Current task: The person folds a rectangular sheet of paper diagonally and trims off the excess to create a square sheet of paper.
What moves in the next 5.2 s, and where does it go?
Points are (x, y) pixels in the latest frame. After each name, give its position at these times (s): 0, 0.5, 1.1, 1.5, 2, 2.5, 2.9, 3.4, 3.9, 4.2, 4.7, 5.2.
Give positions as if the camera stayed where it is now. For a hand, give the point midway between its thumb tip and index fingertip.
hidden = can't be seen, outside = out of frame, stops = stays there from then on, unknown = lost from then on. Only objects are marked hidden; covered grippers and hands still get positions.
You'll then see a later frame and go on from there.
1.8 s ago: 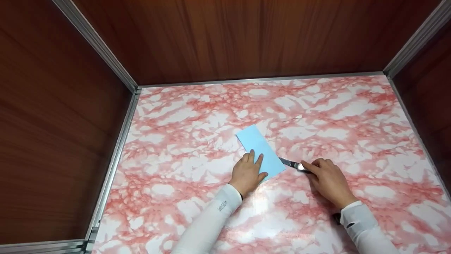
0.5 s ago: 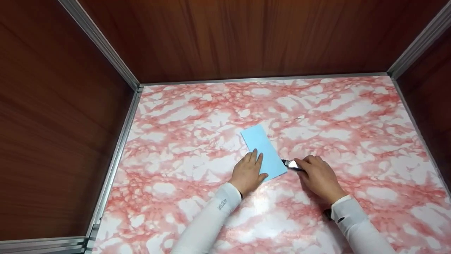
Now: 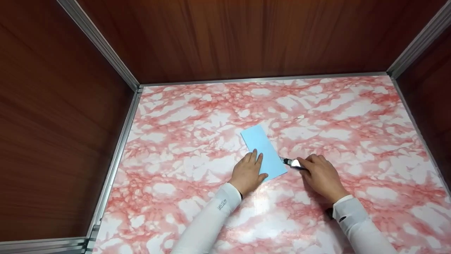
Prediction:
black and silver utility knife: (300, 165) (303, 165) (297, 165) (296, 166) (300, 164) (301, 164) (297, 162) (294, 159) (296, 159) (298, 160) (295, 158) (291, 155)
right hand: (303, 162) (307, 162) (300, 162) (298, 162) (302, 161) (304, 161) (299, 159) (297, 156) (298, 156) (300, 155) (298, 155) (294, 152)

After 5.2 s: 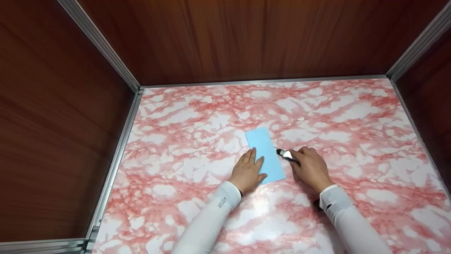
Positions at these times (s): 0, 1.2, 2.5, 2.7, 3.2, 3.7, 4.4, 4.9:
black and silver utility knife: (291, 157) (300, 155) (319, 175) (310, 175) (296, 158) (290, 149) (288, 145) (289, 144)
right hand: (293, 154) (301, 152) (320, 172) (312, 172) (299, 156) (292, 146) (290, 142) (291, 141)

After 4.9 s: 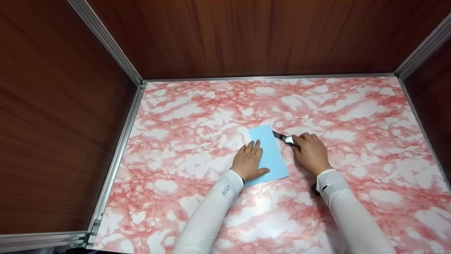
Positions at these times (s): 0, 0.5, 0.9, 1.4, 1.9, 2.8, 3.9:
black and silver utility knife: (293, 142) (287, 139) (291, 137) (308, 137) (338, 144) (336, 143) (343, 146)
right hand: (295, 139) (289, 136) (294, 134) (310, 133) (342, 141) (334, 139) (269, 163)

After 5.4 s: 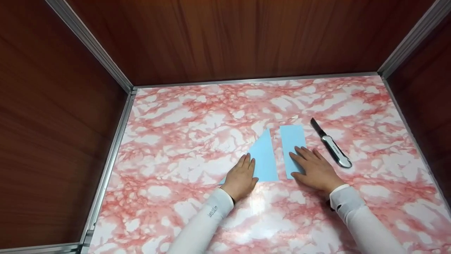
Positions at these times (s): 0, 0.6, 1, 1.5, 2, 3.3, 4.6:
light blue paper sheet: (260, 162) (260, 162) (260, 162) (260, 160) (258, 161) (254, 154) (251, 156)
left hand: (260, 166) (259, 166) (259, 166) (259, 166) (258, 157) (234, 151) (228, 148)
right hand: (294, 160) (276, 152) (273, 148) (272, 145) (270, 144) (286, 142) (276, 148)

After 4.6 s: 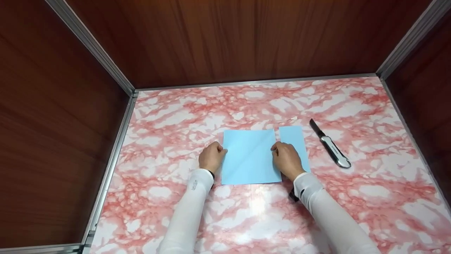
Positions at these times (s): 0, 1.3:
left hand: (228, 149) (246, 152)
right hand: (275, 149) (265, 145)

